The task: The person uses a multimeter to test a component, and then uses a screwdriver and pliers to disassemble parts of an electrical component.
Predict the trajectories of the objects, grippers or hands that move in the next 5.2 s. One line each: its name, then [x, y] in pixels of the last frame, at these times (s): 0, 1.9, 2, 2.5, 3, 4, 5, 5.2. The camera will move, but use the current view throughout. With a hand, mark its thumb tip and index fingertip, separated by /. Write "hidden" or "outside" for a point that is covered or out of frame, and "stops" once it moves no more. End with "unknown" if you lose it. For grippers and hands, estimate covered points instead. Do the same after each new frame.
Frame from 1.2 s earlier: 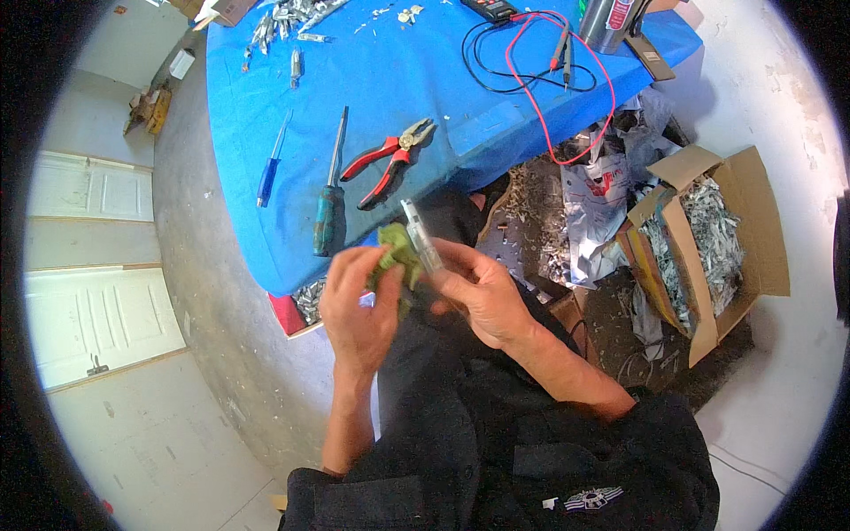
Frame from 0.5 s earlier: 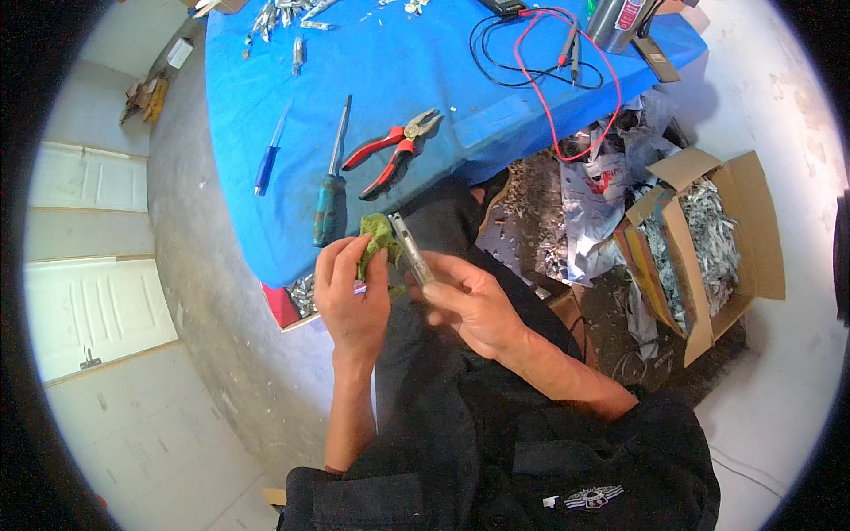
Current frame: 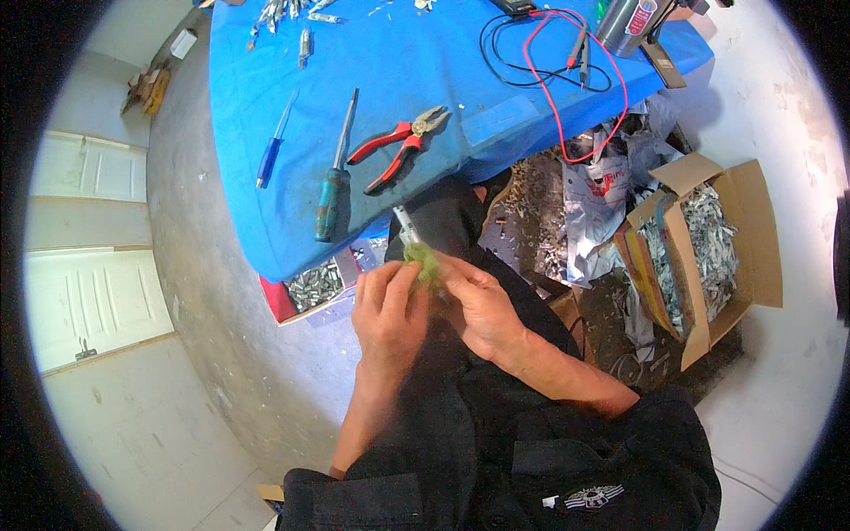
green cloth rag: [422, 263] [429, 268] [411, 260] [427, 279] [401, 256] [389, 244] [394, 265] [433, 302]
slim metal electrical component: [409, 234] [421, 240] [425, 270] [426, 245] [421, 272] [424, 265] [434, 258] [428, 252]
left hand: [415, 281]/[412, 264] [432, 283]/[425, 270] [406, 262]/[397, 250] [420, 292]/[414, 278] [398, 255]/[392, 243] [389, 254]/[381, 243] [392, 276]/[384, 263] [427, 307]/[421, 292]
right hand: [441, 264]/[420, 252] [445, 266]/[429, 255] [438, 277]/[424, 264] [440, 279]/[430, 245] [430, 294]/[421, 262] [434, 283]/[424, 259] [436, 276]/[427, 252] [441, 271]/[426, 256]

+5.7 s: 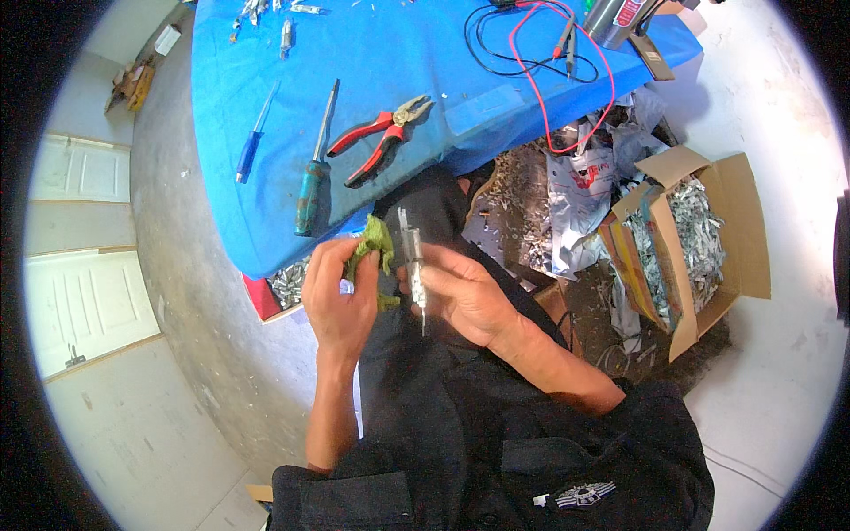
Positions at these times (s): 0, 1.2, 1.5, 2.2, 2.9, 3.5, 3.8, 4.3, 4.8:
green cloth rag: [373, 246] [410, 270] [379, 243] [392, 257] [363, 239] [255, 236] [231, 210] [235, 132] [235, 132]
slim metal electrical component: [413, 258] [400, 242] [411, 266] [412, 268] [404, 274] [413, 234] [420, 218] [427, 189] [428, 187]
large teal-handled screwdriver: [315, 174] [315, 174] [315, 174] [315, 174] [315, 174] [315, 174] [315, 174] [315, 174] [294, 191]
left hand: [367, 256]/[360, 246] [405, 284]/[398, 270] [376, 252]/[367, 242] [388, 266]/[380, 254] [360, 253]/[348, 243] [246, 234]/[246, 229] [216, 209]/[217, 205] [306, 186]/[283, 168] [304, 216]/[291, 205]
right hand: [423, 270]/[404, 253] [422, 268]/[405, 245] [426, 270]/[405, 248] [426, 265]/[404, 256] [423, 274]/[399, 260] [432, 243]/[409, 231] [435, 225]/[416, 215] [437, 202]/[426, 190] [426, 204]/[423, 195]

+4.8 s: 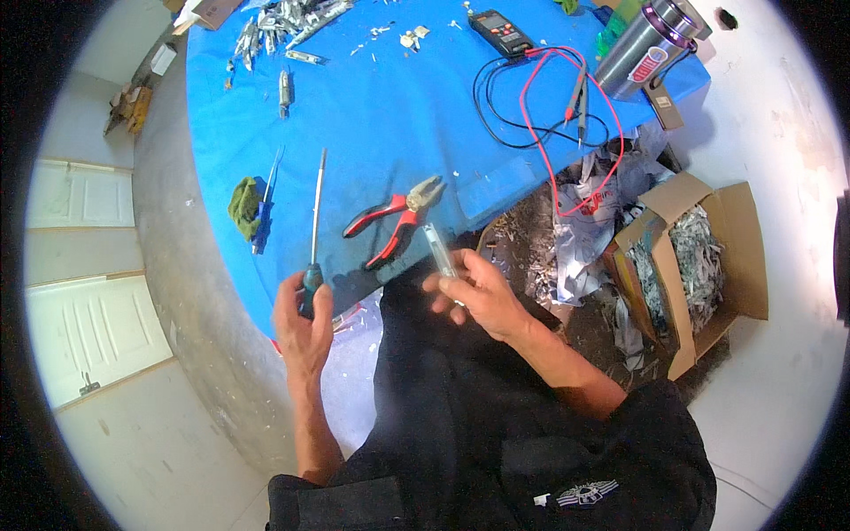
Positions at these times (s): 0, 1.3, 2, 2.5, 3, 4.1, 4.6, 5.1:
slim metal electrical component: [442, 260] [434, 240] [431, 240] [432, 239] [432, 241] stops
large teal-handled screwdriver: [313, 271] [347, 326] [344, 317] [345, 321] [354, 330] stops
left hand: [326, 292]/[312, 279] [341, 352]/[340, 325] [344, 339]/[334, 313] [341, 343]/[333, 318] [348, 353]/[343, 326] [355, 359]/[353, 330] [348, 355]/[345, 326] [356, 356]/[351, 330]
right hand: [441, 280]/[437, 266] [437, 255]/[454, 261] [438, 254]/[451, 264] [435, 253]/[452, 263] [436, 258]/[454, 262] [434, 260]/[457, 255] [435, 263]/[455, 262] [438, 268]/[459, 261]

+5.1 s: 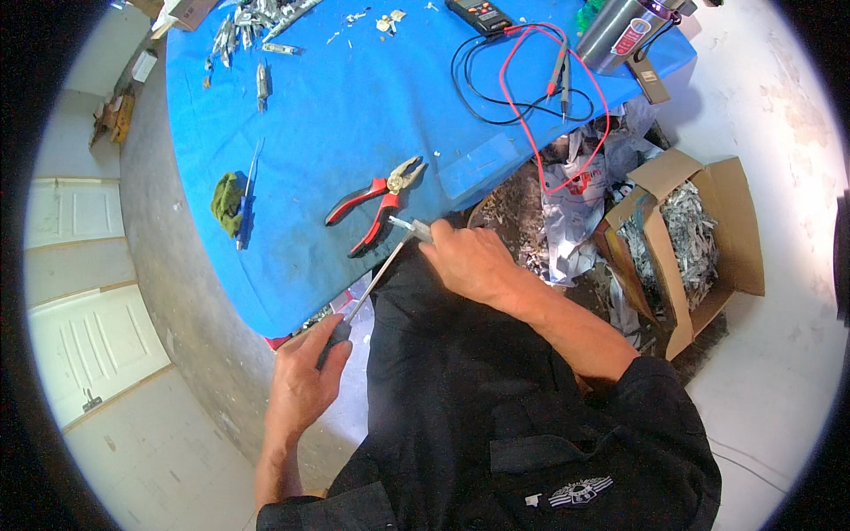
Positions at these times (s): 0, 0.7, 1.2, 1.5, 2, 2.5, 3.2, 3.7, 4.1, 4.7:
left hand: [345, 348]/[338, 321] [342, 350]/[333, 323] [344, 347]/[335, 319] [340, 347]/[333, 321] [345, 345]/[336, 322] [341, 339]/[338, 326] [347, 341]/[343, 324] [347, 332]/[344, 320] [351, 335]/[343, 314] [349, 329]/[352, 331]

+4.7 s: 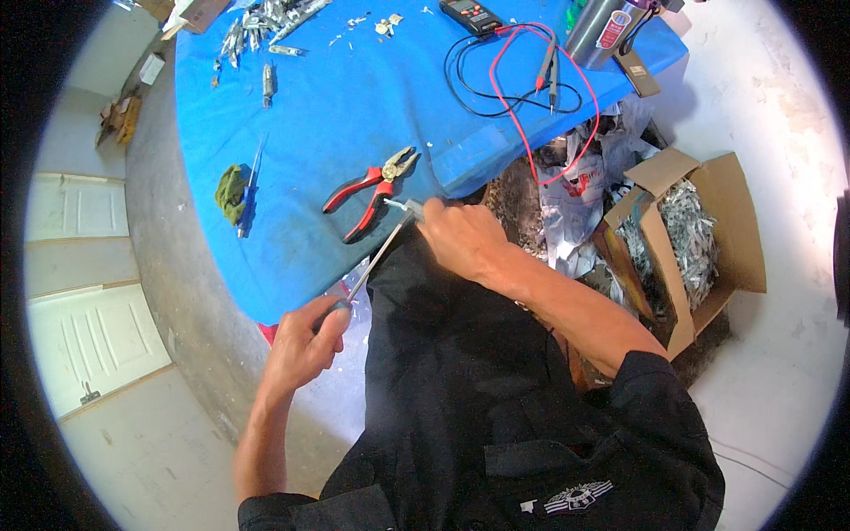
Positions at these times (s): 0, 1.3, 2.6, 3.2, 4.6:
large teal-handled screwdriver: [344, 305] [366, 308] [347, 303] [355, 301] [372, 308]
left hand: [342, 312]/[346, 317] [358, 312]/[374, 320] [347, 313]/[345, 312] [358, 314]/[350, 303] [371, 310]/[380, 323]

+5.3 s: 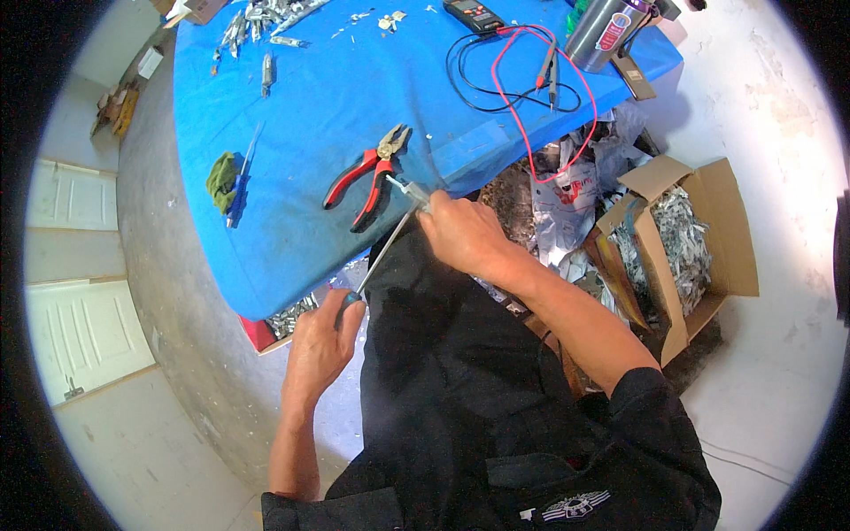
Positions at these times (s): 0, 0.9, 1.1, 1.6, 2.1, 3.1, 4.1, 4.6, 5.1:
large teal-handled screwdriver: [355, 297] [353, 301] [350, 304] [351, 304] [367, 316] [355, 304] [349, 306] [353, 304] [343, 293]
left hand: [357, 307]/[351, 305] [355, 308]/[351, 312] [353, 314]/[352, 317] [358, 318]/[351, 310] [362, 330]/[377, 307] [360, 317]/[351, 293] [352, 322]/[352, 308] [353, 308]/[362, 303] [346, 309]/[340, 285]

